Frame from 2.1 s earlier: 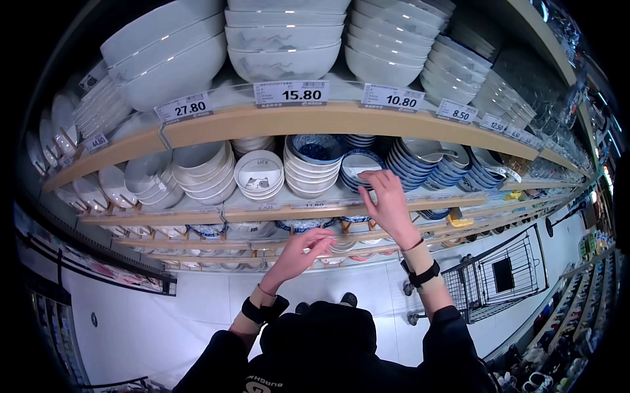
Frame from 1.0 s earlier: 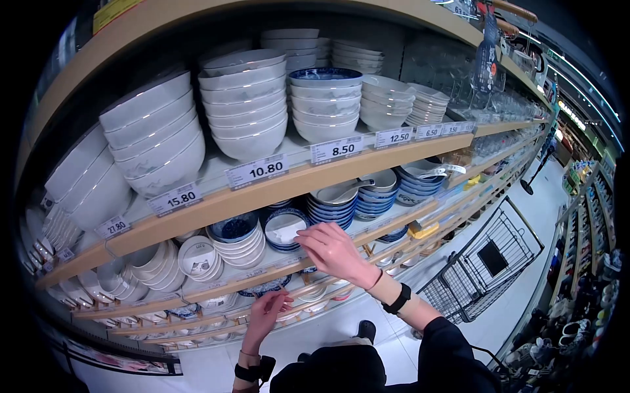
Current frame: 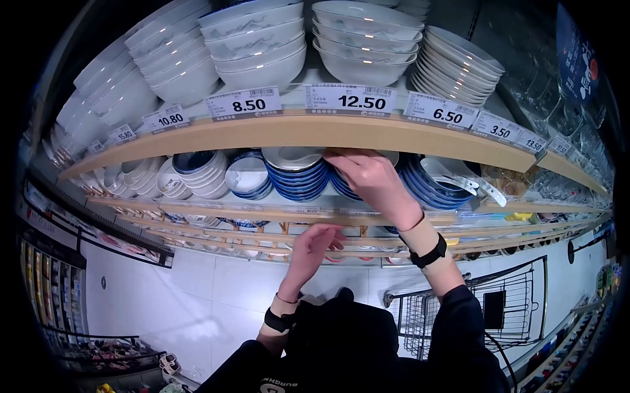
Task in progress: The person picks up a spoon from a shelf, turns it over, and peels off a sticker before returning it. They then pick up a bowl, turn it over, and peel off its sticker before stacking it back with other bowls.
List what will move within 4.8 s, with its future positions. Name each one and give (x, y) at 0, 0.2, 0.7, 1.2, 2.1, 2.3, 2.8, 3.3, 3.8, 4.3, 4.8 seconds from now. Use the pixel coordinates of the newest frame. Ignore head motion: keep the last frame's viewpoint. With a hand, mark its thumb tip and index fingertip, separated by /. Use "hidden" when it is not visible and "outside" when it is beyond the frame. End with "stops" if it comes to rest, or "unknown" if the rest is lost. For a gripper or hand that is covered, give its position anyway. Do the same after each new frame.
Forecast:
white ceramic spoon with blue-patterned handle tip: (315, 157) (323, 160) (347, 169) (389, 188) (406, 208) (415, 210) (444, 202) (445, 206) (445, 209) (446, 214) (431, 213)
left hand: (333, 233)/(339, 227) (326, 223)/(334, 218) (328, 182)/(346, 168) (381, 167)/(387, 168) (420, 220)/(411, 188) (431, 230)/(435, 196) (443, 225)/(446, 182) (447, 220)/(440, 187) (444, 218)/(440, 189) (440, 214)/(442, 193) (427, 224)/(429, 195)
right hand: (341, 168)/(327, 153) (345, 165)/(327, 149) (400, 190)/(393, 171) (423, 204)/(421, 193) (437, 216)/(436, 199) (427, 215)/(425, 203) (424, 219)/(406, 214) (416, 227)/(415, 245) (413, 228)/(413, 242) (419, 227)/(416, 247) (417, 220)/(419, 248)

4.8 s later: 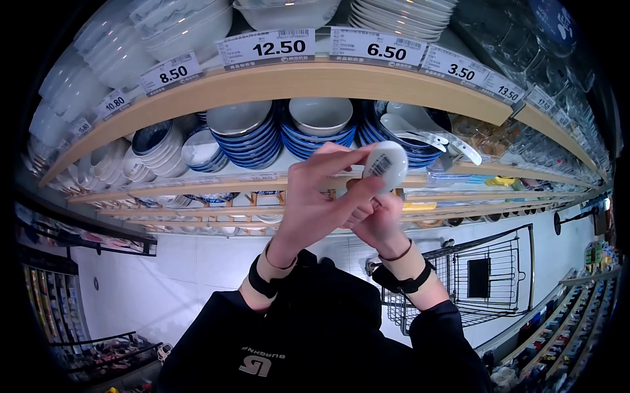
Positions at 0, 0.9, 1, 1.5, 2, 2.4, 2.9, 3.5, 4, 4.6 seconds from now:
white ceramic spoon with blue-patterned handle tip: (385, 169) (249, 190) (246, 191) (266, 210) (321, 232) (386, 208) (480, 150) (472, 58) (448, 55) (450, 60)
left hand: (376, 180)/(374, 145) (235, 188)/(240, 173) (231, 185)/(239, 178) (239, 207)/(252, 203) (312, 229)/(320, 228) (387, 199)/(393, 197) (408, 170)/(412, 150) (377, 164)/(384, 169) (381, 158)/(385, 166) (381, 157)/(386, 164)
right hand: (367, 176)/(373, 209) (282, 195)/(278, 186) (281, 199)/(277, 192) (299, 217)/(289, 215) (335, 242)/(330, 243) (396, 224)/(394, 214) (497, 178)/(494, 167) (462, 35)/(461, 35) (446, 39)/(446, 40) (440, 44)/(448, 38)

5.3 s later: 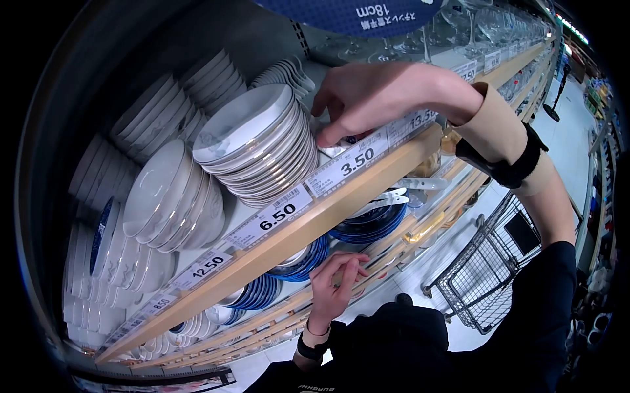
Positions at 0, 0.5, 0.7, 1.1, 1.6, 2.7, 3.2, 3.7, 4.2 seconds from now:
white ceramic spoon with blue-patterned handle tip: (346, 140) hidden hidden hidden (336, 99) (408, 257) (406, 285) (389, 315) (355, 338)
left hand: (353, 260)/(361, 259) (355, 260)/(363, 259) (355, 260)/(362, 258) (355, 259)/(361, 257) (360, 259)/(368, 257) (410, 238)/(409, 240) (402, 276)/(405, 281) (384, 309)/(386, 305) (353, 331)/(354, 332)
right hand: (324, 146)/(328, 113) (323, 139)/(328, 116) (324, 122)/(336, 130) (329, 133)/(322, 110) (342, 92)/(333, 81) (437, 267)/(431, 255) (424, 287)/(424, 293) (407, 316)/(407, 319) (375, 346)/(375, 345)

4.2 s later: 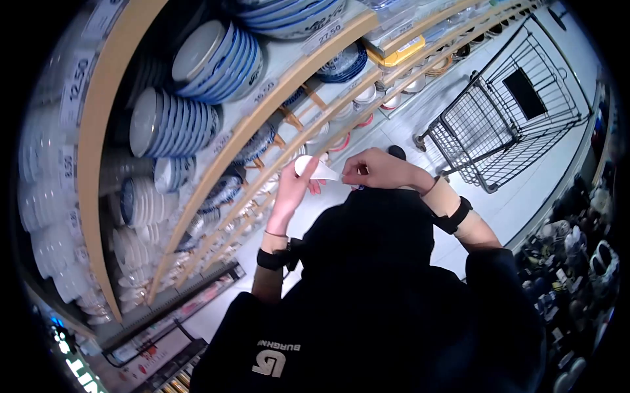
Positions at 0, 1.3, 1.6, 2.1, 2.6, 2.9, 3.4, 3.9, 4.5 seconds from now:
white ceramic spoon with blue-patterned handle tip: (319, 170) (310, 78) (313, 74) (312, 75) (312, 75) (313, 74) (312, 75) (315, 75) hidden
left hand: (316, 160)/(319, 164) (305, 66)/(304, 68) (308, 65)/(306, 67) (308, 67)/(308, 70) (308, 67)/(309, 70) (310, 66)/(310, 69) (308, 67)/(307, 69) (310, 63)/(307, 66) (312, 58)/(310, 62)
right hand: (347, 179)/(348, 179) (337, 56)/(333, 54) (332, 56)/(330, 53) (321, 59)/(321, 59) (325, 54)/(319, 53) (324, 57)/(321, 57) (325, 58)/(324, 58) stops

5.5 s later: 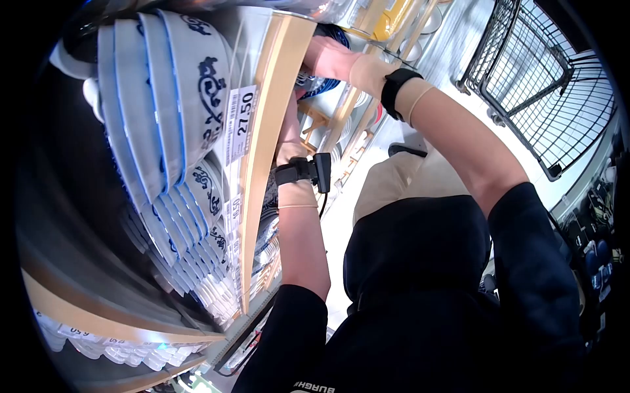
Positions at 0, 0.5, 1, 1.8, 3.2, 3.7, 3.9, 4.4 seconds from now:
left hand: (286, 74)/(286, 81) (297, 92)/(295, 89) (292, 99)/(286, 97) (257, 52)/(252, 53) (257, 27)/(256, 29) (263, 59)/(263, 59) (292, 109)/(288, 103) (314, 210)/(307, 194)
right hand: (302, 65)/(299, 61) (309, 76)/(300, 68) (310, 70)/(297, 61) (287, 87)/(312, 56) (290, 75)/(313, 40) (290, 89)/(302, 57) (301, 104)/(300, 66) (326, 136)/(309, 127)

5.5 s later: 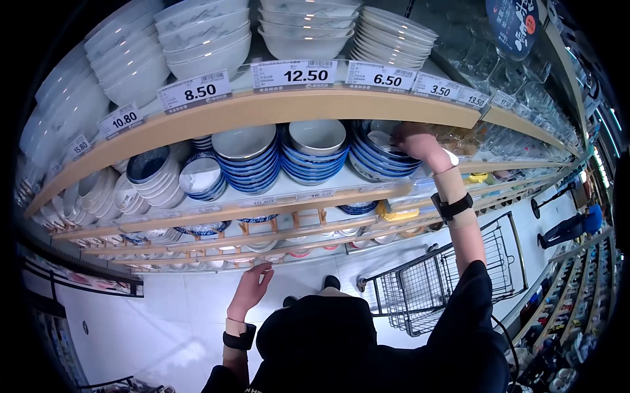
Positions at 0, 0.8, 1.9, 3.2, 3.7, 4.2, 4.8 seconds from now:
white ceramic spoon with gray-patterned handle: (384, 140) hidden (396, 177) (388, 212) (389, 214) (371, 191) (368, 181)
left hand: (273, 273)/(272, 265) (358, 217)/(363, 202) (427, 174)/(424, 146) (423, 163)/(426, 191) (433, 158)/(430, 187) (404, 173)/(394, 174) (381, 153)/(388, 153)
right hand: (395, 142)/(393, 136) (413, 135)/(412, 129) (443, 177)/(437, 156) (415, 208)/(396, 225) (413, 209)/(393, 227) (407, 186)/(402, 213) (404, 180)/(400, 199)

